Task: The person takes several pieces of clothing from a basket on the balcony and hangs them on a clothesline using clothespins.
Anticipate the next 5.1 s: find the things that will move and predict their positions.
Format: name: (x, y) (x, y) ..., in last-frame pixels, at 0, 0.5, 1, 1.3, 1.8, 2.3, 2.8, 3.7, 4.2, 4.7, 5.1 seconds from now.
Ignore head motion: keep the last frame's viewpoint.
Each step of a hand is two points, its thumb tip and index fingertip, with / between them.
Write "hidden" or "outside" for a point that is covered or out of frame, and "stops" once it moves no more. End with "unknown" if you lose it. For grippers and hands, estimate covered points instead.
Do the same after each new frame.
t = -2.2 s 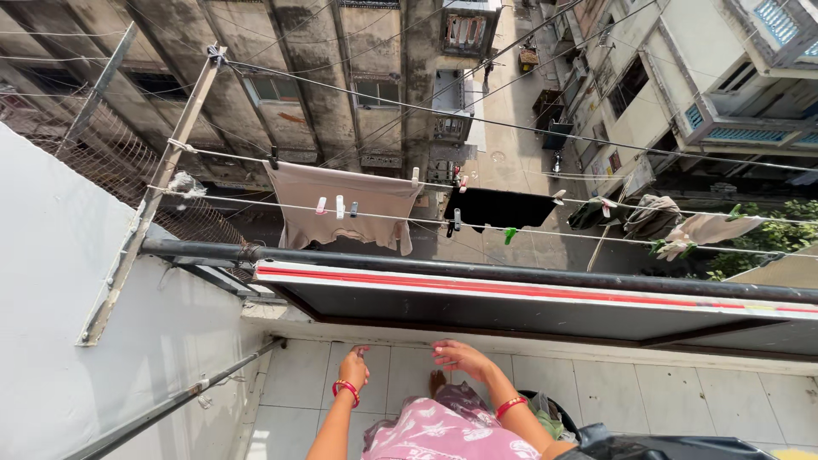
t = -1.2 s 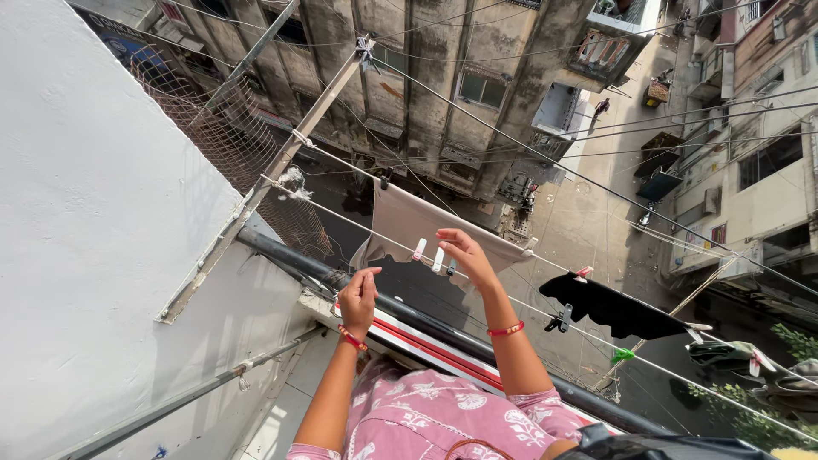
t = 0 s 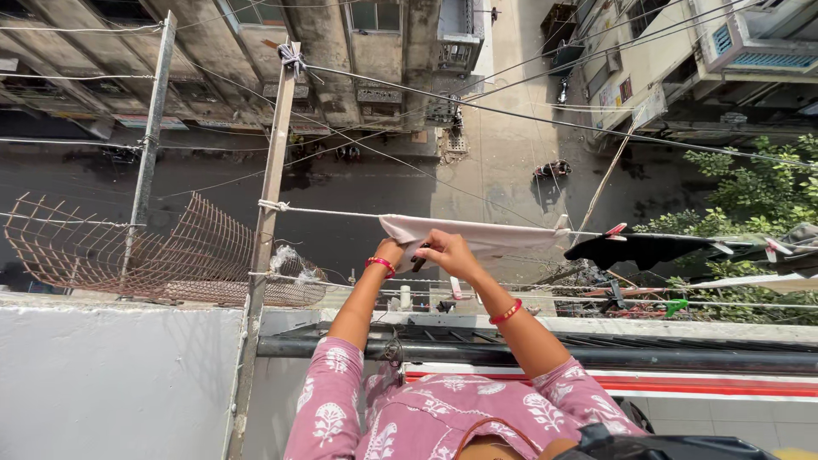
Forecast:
beige garment: (473, 239) (468, 242) (466, 241) (464, 242) (465, 220) (481, 197) (429, 235) (479, 268) (483, 276) (483, 272) (468, 269)
black underwear with grey waistband: (633, 250) (633, 250) (633, 250) (633, 250) (633, 250) (633, 250) (633, 250) (524, 241) (525, 238) (522, 239) (510, 253)
black clothespin: (421, 259) (440, 286) (475, 323) stops
white clothespin: (561, 224) (561, 224) (546, 226) (546, 229) (560, 269) (573, 272) (569, 281) (558, 307) stops
pink-red clothespin: (616, 231) (616, 231) (616, 231) (616, 231) (616, 231) (616, 231) (528, 219) (583, 297) (662, 305) stops
white clothespin: (722, 248) (722, 248) (722, 248) (722, 248) (722, 248) (722, 248) (722, 248) (722, 248) (722, 248) (612, 227) (622, 264)
left hand: (410, 237)/(409, 241) (459, 243)/(443, 231) (458, 255)/(447, 255) (462, 252)/(444, 255) (451, 208)/(435, 206) (524, 225)/(491, 212) (494, 239)/(504, 232) (485, 238)/(471, 253) (487, 243)/(468, 252) (482, 244)/(465, 256) (461, 241)/(454, 246)
right hand: (419, 252)/(424, 250) (420, 292)/(431, 278) (539, 235)/(547, 205) (532, 234)/(537, 214) (541, 265)/(547, 254) (533, 266)/(545, 232) (500, 223)/(507, 199) (517, 280)/(516, 277) (531, 297)/(529, 255) (595, 231)/(599, 218) (603, 259)/(603, 250)

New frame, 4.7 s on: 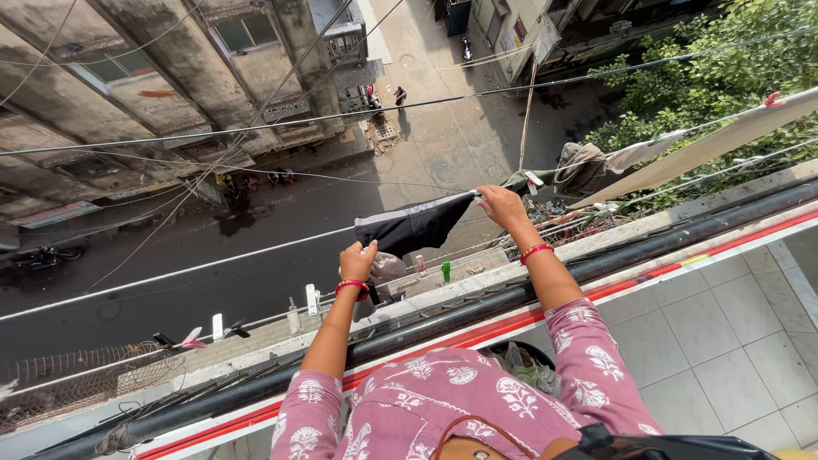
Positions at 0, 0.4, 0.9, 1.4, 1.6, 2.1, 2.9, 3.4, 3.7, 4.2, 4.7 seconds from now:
beige garment: (387, 268) (368, 269) (361, 289) (357, 291) (363, 265) (369, 251) (381, 255) (388, 257) (393, 259) (402, 263) (395, 270)
black underwear with grey waistband: (412, 226) (403, 243) (378, 255) (398, 275) (404, 270) (453, 219) (473, 248) (472, 211) (487, 210) (492, 219) (468, 230)
olive green garment: (524, 183) (524, 183) (524, 183) (524, 183) (506, 190) (509, 158) (511, 171) (511, 135) (537, 122) (555, 132) (508, 156)
grey-brown underwear: (579, 167) (579, 167) (579, 167) (579, 167) (579, 167) (579, 167) (579, 167) (579, 167) (579, 167) (598, 140) (586, 98)
white clothespin: (478, 194) (483, 229) (478, 245) (465, 241) (465, 241) hidden hidden hidden hidden hidden hidden
white and pink clothespin: (532, 181) (532, 181) (532, 181) (532, 181) (524, 181) (511, 181) (498, 181) (528, 222) (526, 223) (515, 234) (515, 234)
left hand: (375, 241)/(363, 256) (349, 243)/(346, 249) (348, 234)/(346, 235) (350, 235)/(348, 237) (365, 224)/(361, 234) (444, 198)/(441, 201) (457, 220)/(452, 230) (439, 199)/(433, 208) (443, 203)/(434, 206) (449, 216)/(441, 202) (434, 222)/(433, 218)
right hand: (477, 202)/(478, 189) (487, 228)/(485, 219) (472, 244)/(471, 234) (470, 218)/(479, 190) (480, 199)/(489, 168) (477, 193)/(474, 172) (479, 198)/(480, 194) (515, 235)/(519, 228) (516, 245)/(504, 225) (519, 159)/(532, 141) (536, 157)/(545, 148)

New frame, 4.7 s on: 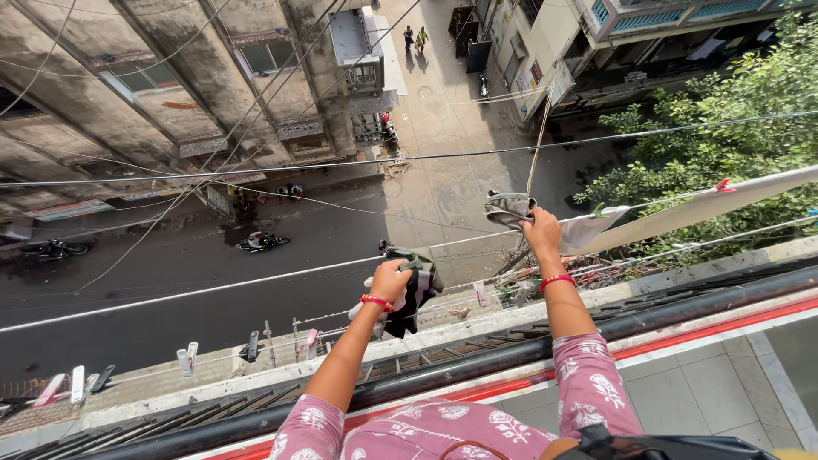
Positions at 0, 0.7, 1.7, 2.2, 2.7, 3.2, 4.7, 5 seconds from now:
beige garment: (363, 310) (405, 267) (428, 268) (428, 258) (429, 257) (430, 255) hidden (400, 333)
black underwear with grey waistband: (408, 303) (451, 289) (478, 282) (477, 276) (471, 279) (472, 274) (416, 363) (434, 406)
olive green garment: (417, 263) hidden hidden hidden hidden hidden (485, 331) (515, 439)
grey-brown underwear: (510, 210) (498, 201) (499, 200) (495, 207) (500, 211) (498, 193) (380, 370) (513, 459)
left hand: (409, 268)/(410, 263) (482, 249)/(459, 267) (510, 233)/(485, 242) (493, 238)/(480, 243) (494, 240)/(481, 241) (491, 235)/(480, 239) (383, 315)/(385, 277) (452, 363)/(481, 315)
right hand: (519, 217)/(529, 209) (509, 244)/(513, 238) (512, 255)/(510, 244) (510, 251)/(503, 240) (508, 252)/(502, 243) (516, 243)/(517, 238) (497, 335)/(495, 263) (474, 372)/(488, 343)

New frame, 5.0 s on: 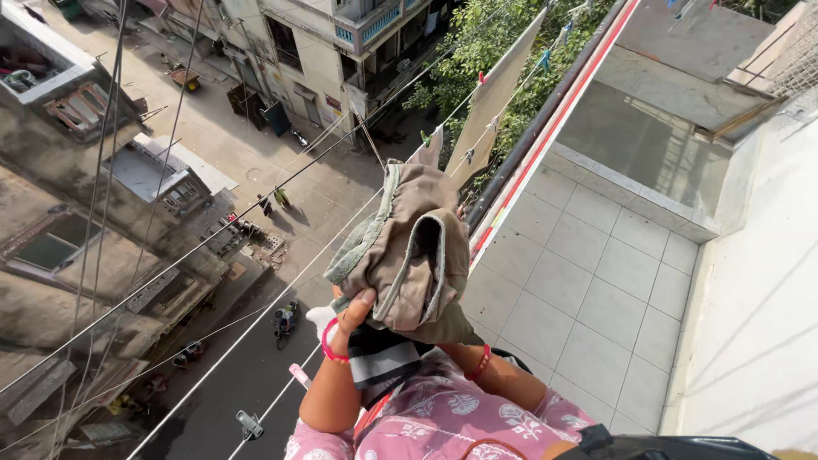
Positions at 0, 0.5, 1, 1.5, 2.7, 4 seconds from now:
beige garment: (322, 319) outside outside outside outside hidden
black underwear with grey waistband: (383, 358) outside outside outside outside outside
olive green garment: (447, 326) outside outside outside hidden hidden
grey-brown underwear: (403, 245) (622, 411) outside outside hidden outside
left hand: (369, 296)/(371, 253) (578, 415)/(579, 409) outside outside outside outside
right hand: (403, 323)/(399, 291) outside/(623, 450) outside outside outside outside

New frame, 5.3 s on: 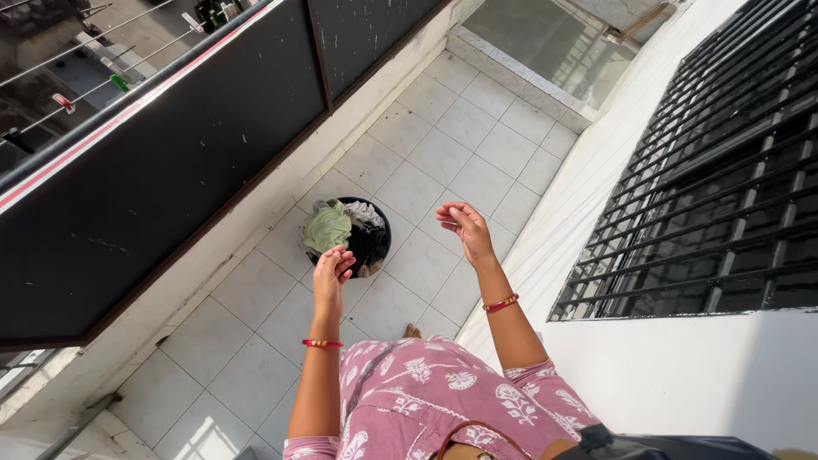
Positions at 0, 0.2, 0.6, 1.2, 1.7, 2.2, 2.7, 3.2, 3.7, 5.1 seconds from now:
left hand: (337, 253)/(344, 247) (320, 219)/(326, 213) (321, 95)/(325, 92) outside outside outside outside outside outside outside
right hand: (455, 209)/(446, 206) (460, 162)/(451, 158) (483, 68)/(477, 67) outside outside outside outside outside outside outside

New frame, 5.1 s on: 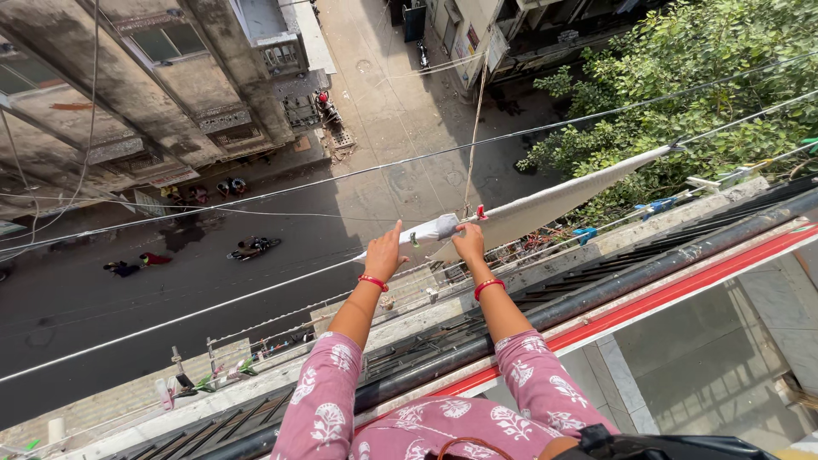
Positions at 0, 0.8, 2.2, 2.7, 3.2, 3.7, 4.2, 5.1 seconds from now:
small pale pink cloth: (428, 233) (479, 249) hidden hidden hidden hidden hidden hidden
light green shirt: (244, 435) (244, 435) (244, 435) (267, 431) outside outside outside outside
green clothespin: (414, 238) (447, 242) hidden hidden hidden hidden hidden hidden
left hand: (409, 261)/(399, 221) (277, 332)/(262, 321) outside outside outside outside outside outside
right hand: (451, 232)/(456, 222) (404, 246)/(407, 221) outside/(281, 453) (282, 454)/(271, 440) outside outside outside outside/(35, 457)

